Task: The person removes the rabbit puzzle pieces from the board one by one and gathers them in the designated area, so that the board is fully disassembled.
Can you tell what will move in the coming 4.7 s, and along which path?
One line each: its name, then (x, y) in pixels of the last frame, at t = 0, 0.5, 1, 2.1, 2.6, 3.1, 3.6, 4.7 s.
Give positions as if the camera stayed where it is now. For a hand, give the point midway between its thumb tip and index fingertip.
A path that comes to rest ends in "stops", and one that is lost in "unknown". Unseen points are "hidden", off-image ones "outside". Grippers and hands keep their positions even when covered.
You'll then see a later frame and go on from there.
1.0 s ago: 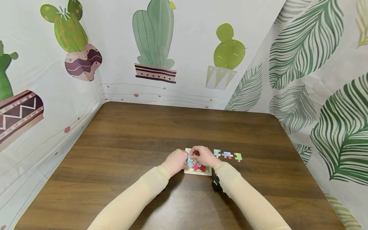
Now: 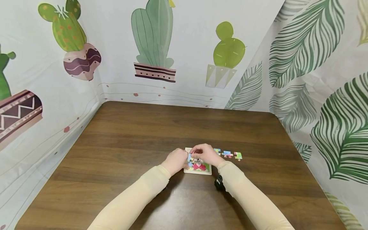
blue and yellow edge puzzle piece: (191, 158) (197, 160) (210, 164) (216, 164) stops
right hand: (191, 156) (197, 157) (209, 161) (217, 161) (213, 157) (199, 157) (192, 160) (194, 161)

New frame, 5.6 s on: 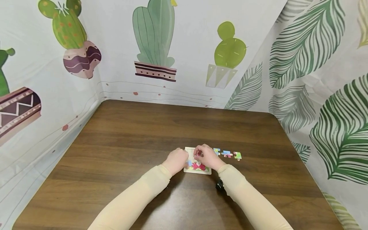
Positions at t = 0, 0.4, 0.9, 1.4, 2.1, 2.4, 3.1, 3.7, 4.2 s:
rabbit face center puzzle piece: (198, 158) (199, 158) (201, 159) (208, 160) (224, 165) (226, 166) stops
right hand: (195, 157) (197, 155) (200, 155) (208, 157) (223, 161) (225, 161) (225, 161) (223, 159) (211, 157)

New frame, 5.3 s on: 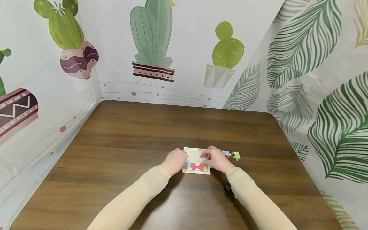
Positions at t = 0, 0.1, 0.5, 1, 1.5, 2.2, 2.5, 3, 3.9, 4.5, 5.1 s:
white and green edge puzzle piece: (204, 159) (203, 159) (204, 159) (204, 159) (203, 160) (206, 160) (210, 160) (221, 162) (238, 166) stops
right hand: (201, 162) (201, 162) (202, 161) (202, 160) (204, 158) (208, 157) (211, 158) (222, 159) (238, 164) stops

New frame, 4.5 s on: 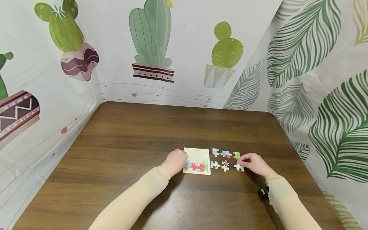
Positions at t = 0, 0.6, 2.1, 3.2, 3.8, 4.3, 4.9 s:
right hand: (240, 164) (239, 163) (201, 159) (189, 165) stops

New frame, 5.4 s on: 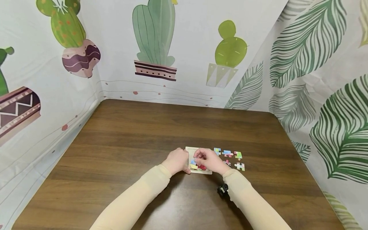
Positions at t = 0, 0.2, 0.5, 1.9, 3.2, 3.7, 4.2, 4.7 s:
blue and yellow corner puzzle piece: (194, 165) (198, 166) (207, 170) (220, 178) stops
right hand: (195, 160) (200, 161) (207, 166) (220, 173) (204, 164) (197, 166) stops

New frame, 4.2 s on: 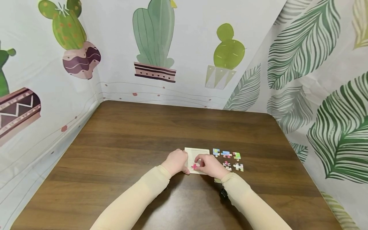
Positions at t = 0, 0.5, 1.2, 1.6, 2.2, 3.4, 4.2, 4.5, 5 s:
red rabbit body puzzle piece: (195, 167) (195, 167) (195, 167) (195, 166) (195, 167) (205, 167) (225, 172) (232, 174) (233, 176)
right hand: (196, 167) (195, 168) (197, 167) (197, 167) (197, 166) (206, 165) (225, 169) (232, 172) (234, 174)

